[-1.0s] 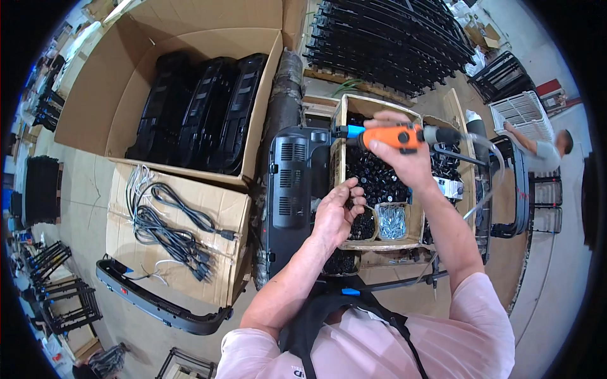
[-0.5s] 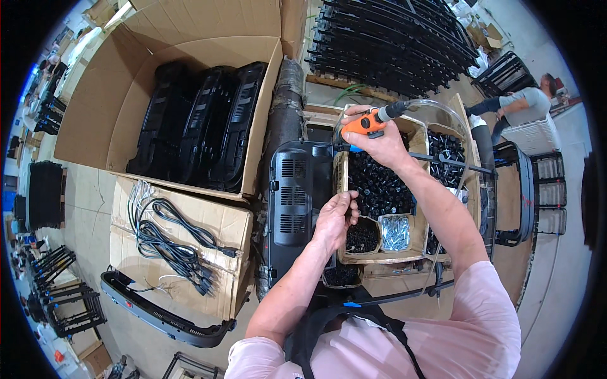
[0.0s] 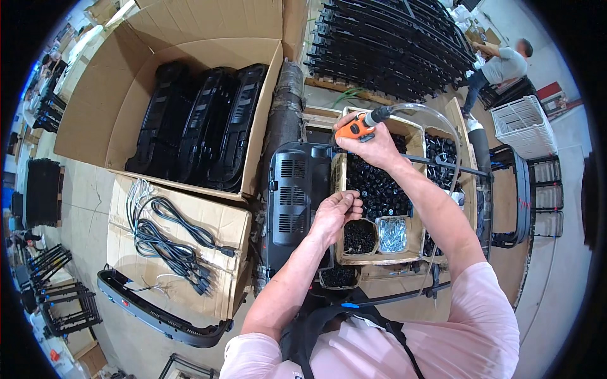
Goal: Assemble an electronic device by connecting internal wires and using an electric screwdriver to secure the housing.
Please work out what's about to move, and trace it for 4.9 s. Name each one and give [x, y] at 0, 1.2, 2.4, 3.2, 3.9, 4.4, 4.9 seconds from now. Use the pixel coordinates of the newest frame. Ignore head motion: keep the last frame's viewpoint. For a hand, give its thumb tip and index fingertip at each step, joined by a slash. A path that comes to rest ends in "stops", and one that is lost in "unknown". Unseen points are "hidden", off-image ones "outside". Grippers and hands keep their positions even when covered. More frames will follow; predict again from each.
orange electric screwdriver: [358, 127] [373, 147] [314, 122] [311, 154] [276, 157] [263, 165] [342, 222]
handful of small black screws: hidden [328, 167] hidden [303, 175] [313, 190] [340, 253] hidden
left hand: [350, 193]/[357, 194] [314, 153]/[321, 152] [311, 169]/[323, 173] [282, 163]/[292, 160] [298, 179]/[310, 174] [333, 240]/[342, 235] [342, 267]/[351, 262]
right hand: [340, 141]/[340, 128] [352, 155]/[356, 127] [307, 135]/[308, 120] [311, 160]/[308, 129] [282, 161]/[281, 132] [271, 167]/[269, 148] [341, 202]/[344, 167]

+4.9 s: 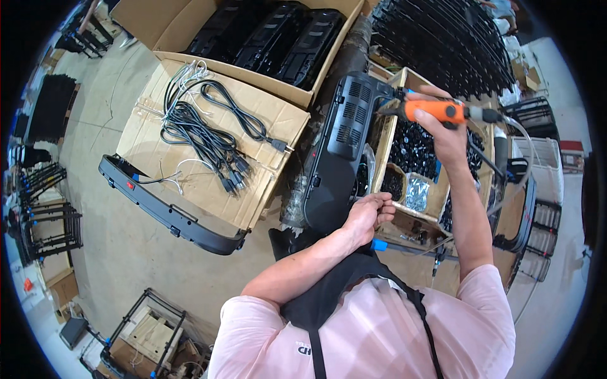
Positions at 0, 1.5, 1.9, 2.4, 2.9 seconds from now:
orange electric screwdriver: [436, 112] [402, 228] stops
black metal frame with vented plastic housing: [341, 144] [341, 144] [341, 144] [339, 143] [323, 141]
left hand: [380, 198]/[389, 196] [378, 231]/[359, 229] [382, 233]/[372, 225] [353, 235]/[348, 235] [355, 226]/[357, 226]
right hand: [419, 113]/[423, 90] [393, 218]/[388, 219] [378, 258]/[373, 258] [458, 148]/[463, 138] [438, 122]/[439, 121]

